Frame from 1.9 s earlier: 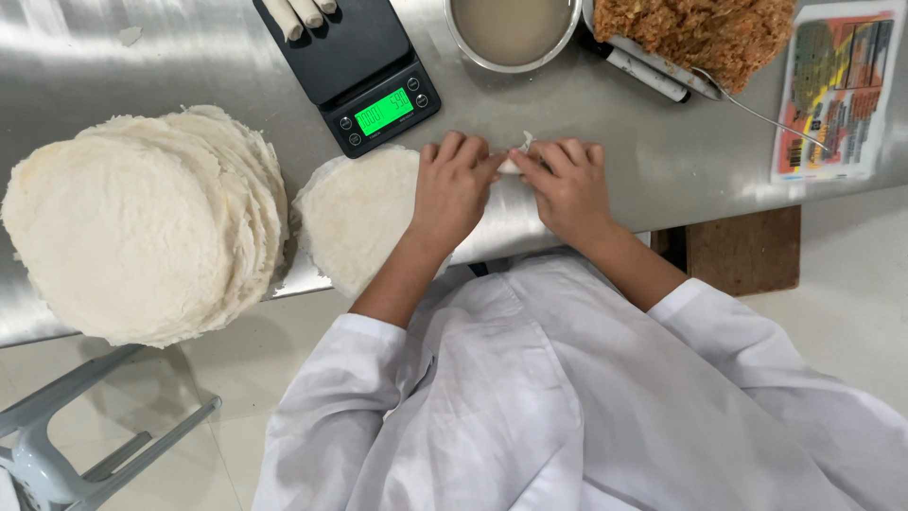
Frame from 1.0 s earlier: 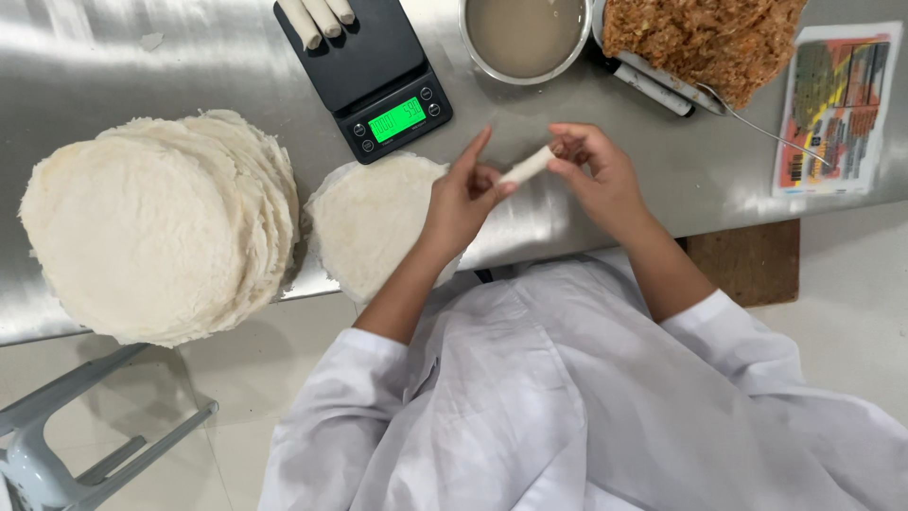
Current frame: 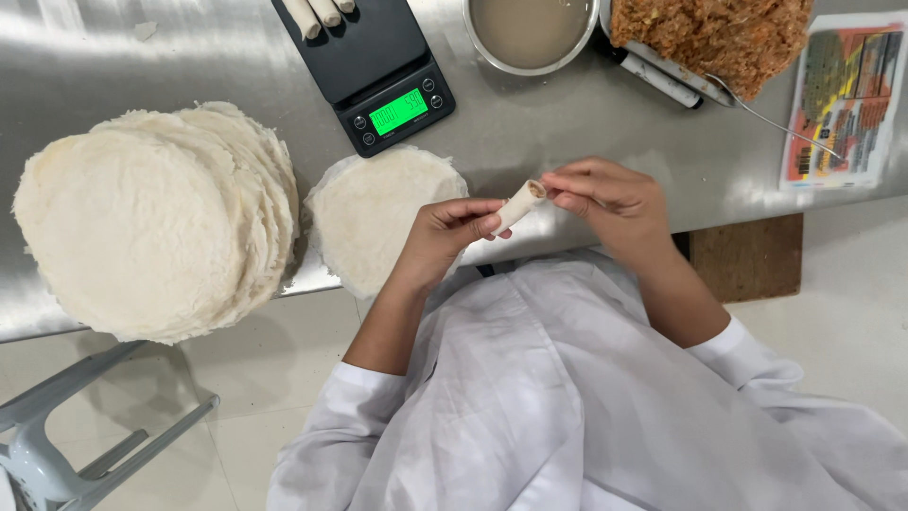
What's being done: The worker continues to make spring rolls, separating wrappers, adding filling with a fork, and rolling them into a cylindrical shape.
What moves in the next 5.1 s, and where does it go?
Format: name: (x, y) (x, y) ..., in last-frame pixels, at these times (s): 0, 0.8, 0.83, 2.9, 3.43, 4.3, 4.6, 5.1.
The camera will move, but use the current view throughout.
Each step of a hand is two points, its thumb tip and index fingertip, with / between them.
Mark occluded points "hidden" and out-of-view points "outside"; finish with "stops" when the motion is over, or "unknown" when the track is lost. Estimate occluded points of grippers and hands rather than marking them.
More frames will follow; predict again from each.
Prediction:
rolled spring roll: (516, 207) (516, 231) (516, 230) hidden hidden hidden hidden hidden
thin stack of round wrappers: (383, 220) (383, 220) (383, 220) (383, 220) (436, 212) (495, 212) (506, 177) (512, 163)
left hand: (500, 220)/(502, 202) (497, 234)/(504, 216) (495, 233)/(503, 217) (446, 218)/(453, 205) (409, 278)/(410, 277) (440, 245)/(472, 237) (417, 227)/(456, 203) (469, 238)/(471, 232)
right hand: (554, 196)/(545, 173) (544, 225)/(543, 215) (544, 227)/(543, 213) unknown

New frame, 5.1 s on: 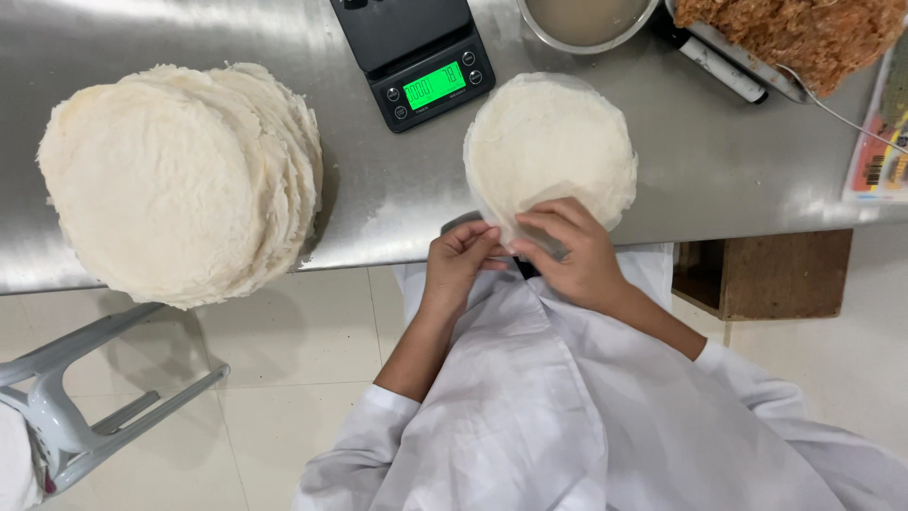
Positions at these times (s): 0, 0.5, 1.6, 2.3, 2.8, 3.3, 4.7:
thin stack of round wrappers: (550, 156) (556, 162) (566, 183) (201, 162) (189, 194) stops
torn spring roll wrapper: hidden (513, 226) (501, 241) (501, 203) (588, 163) (544, 159) (546, 171)
left hand: (497, 232)/(499, 226) (501, 224)/(501, 207) (502, 195)/(488, 183) (466, 240)/(466, 220) (525, 180)/(525, 170) (517, 222)/(531, 212) (528, 242)/(545, 235)
right hand: (517, 238)/(516, 217) (550, 209)/(542, 208) (605, 160)/(597, 181) (323, 253)/(261, 226) (603, 204)/(608, 181) (581, 196)/(572, 177) (821, 116)/(826, 111)

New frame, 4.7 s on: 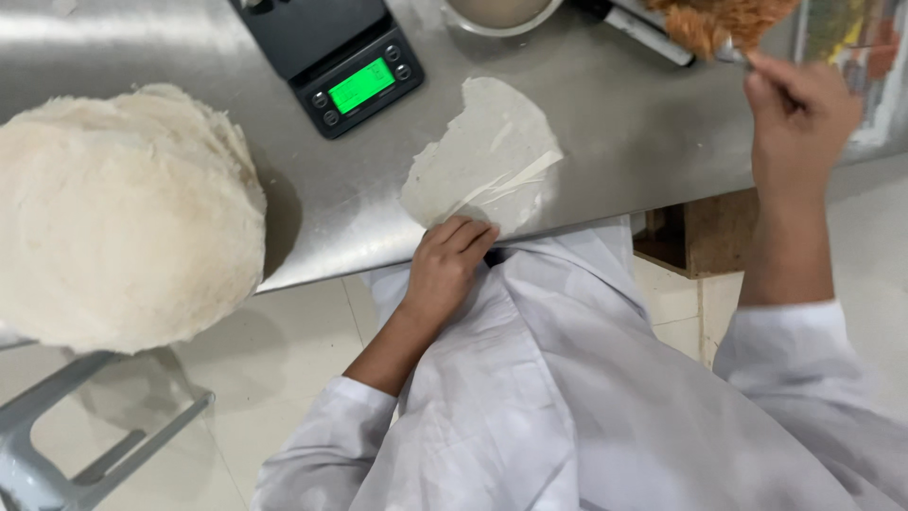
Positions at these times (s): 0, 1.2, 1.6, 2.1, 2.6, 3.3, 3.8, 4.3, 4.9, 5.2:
torn spring roll wrapper: (485, 163) (484, 144) (492, 151) (487, 149) (501, 152) (485, 145) (486, 135) (487, 158) stops
left hand: (478, 237)/(493, 228) (488, 186)/(483, 184) (456, 185)/(451, 159) (441, 200)/(447, 189) (474, 188)/(509, 182) (467, 180)/(497, 163) (468, 157)/(476, 152) (466, 184)/(475, 179) (479, 206)/(490, 171) (480, 207)/(492, 175)
right hand: (743, 75)/(746, 70) (511, 195)/(497, 175) (518, 171)/(512, 170) (485, 187)/(458, 184) (535, 183)/(532, 171) (505, 189)/(496, 177) (506, 154)/(500, 153) (500, 185)/(496, 174) (532, 58)/(496, 26) (556, 104)/(495, 105)

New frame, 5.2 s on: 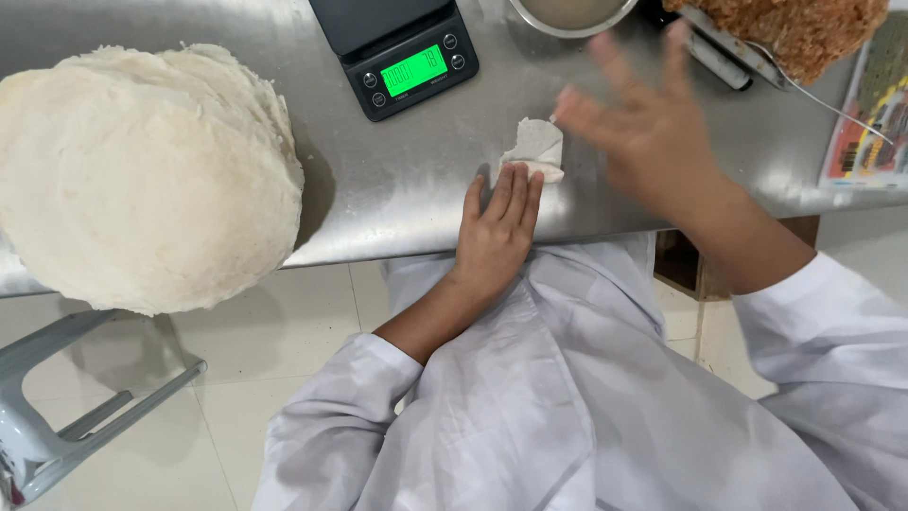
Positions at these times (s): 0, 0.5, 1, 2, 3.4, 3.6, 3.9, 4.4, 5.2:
thin stack of round wrappers: (153, 193) (153, 193) (153, 193) (153, 193) (153, 193) (153, 193) (143, 193) (540, 175) (542, 137)
torn spring roll wrapper: (535, 155) (534, 157) (541, 147) (542, 116) hidden hidden hidden hidden hidden
left hand: (520, 207)/(537, 176) (515, 215)/(533, 175) (530, 174)/(539, 157) (506, 111)/(527, 100) (457, 180)/(442, 153) (414, 193)/(405, 168) (262, 222)/(249, 200) (420, 193)/(466, 191) (491, 211)/(493, 208)
right hand: (614, 113)/(556, 106) (566, 124)/(524, 122) (582, 167)/(556, 158) (570, 104)/(552, 104) unknown

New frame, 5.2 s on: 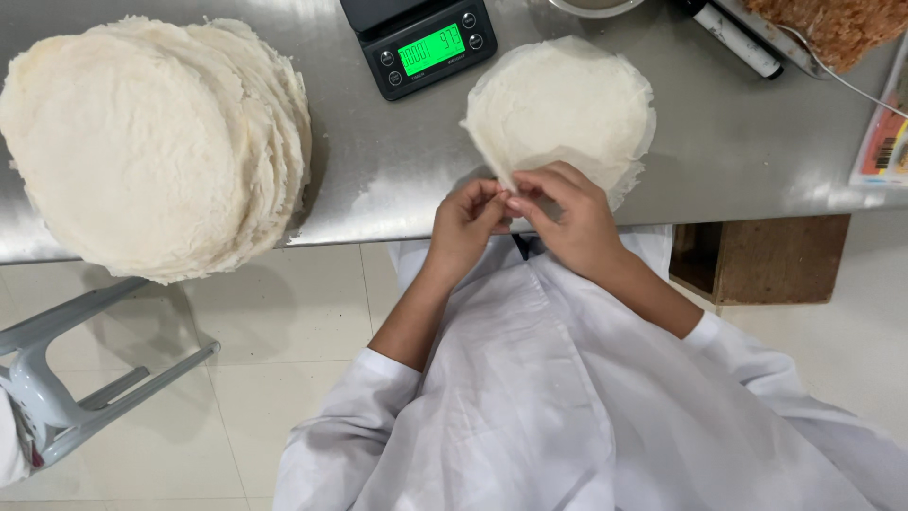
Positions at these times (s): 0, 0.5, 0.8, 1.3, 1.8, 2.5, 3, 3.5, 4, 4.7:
thin stack of round wrappers: (562, 121) (557, 131) (556, 133) (586, 126) (573, 131) (579, 122) (575, 118) (545, 135) (546, 184) (195, 165)
round spring roll wrapper: hidden hidden hidden hidden hidden (539, 214) (538, 222) (533, 216) (607, 228) (553, 148)
left hand: (506, 194)/(508, 191) (512, 195)/(516, 196) (513, 196)/(518, 199) (502, 190)/(505, 175) (500, 195)/(515, 177) (497, 194)/(515, 152) (493, 188)/(524, 138) (479, 162)/(498, 132) (453, 150)/(454, 140) (437, 137)/(432, 106)
right hand: (518, 194)/(512, 185) (529, 184)/(527, 188) (530, 181)/(529, 191) (545, 166)/(548, 166) (528, 179)/(522, 159) (562, 158)/(554, 153) (543, 163)/(546, 143) (565, 154)/(545, 133) (651, 110)/(647, 112) (631, 108)/(621, 99)

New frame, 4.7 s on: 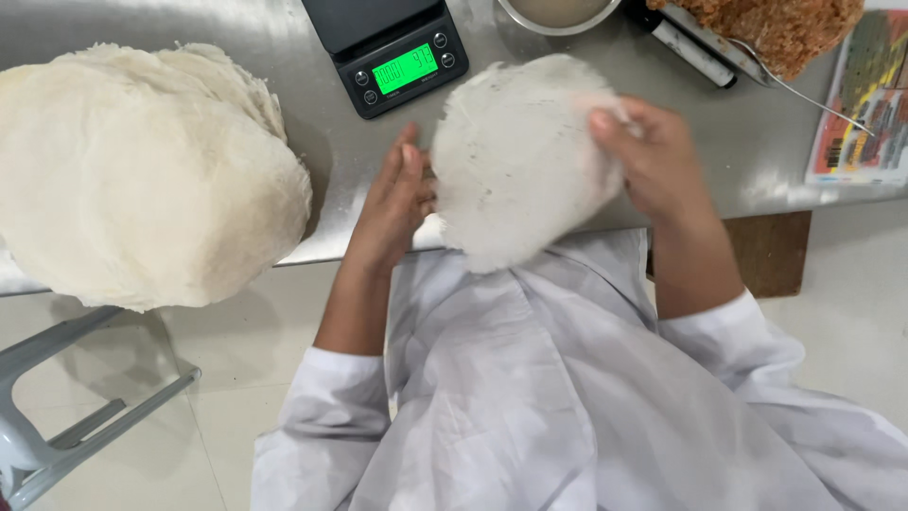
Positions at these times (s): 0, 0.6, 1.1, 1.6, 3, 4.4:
round spring roll wrapper: (525, 159) (521, 151) (521, 151) (513, 157) (516, 151) (510, 138)
metal fork: (799, 94) (788, 73) (781, 19) (587, 188) (724, 117) (787, 76)
portion of orange filling: hidden hidden hidden (536, 191) (521, 199) (517, 183)
left hand: (412, 153)/(405, 123) (583, 203)/(597, 156) (567, 231)/(583, 212) (521, 231)/(538, 242) (527, 219)/(539, 223) (492, 185)/(487, 167)
right hand: (596, 118)/(586, 109) (805, 80)/(800, 74) (839, 59)/(777, 21) (621, 192)/(612, 182) (744, 130)/(739, 133) (539, 178)/(536, 173)

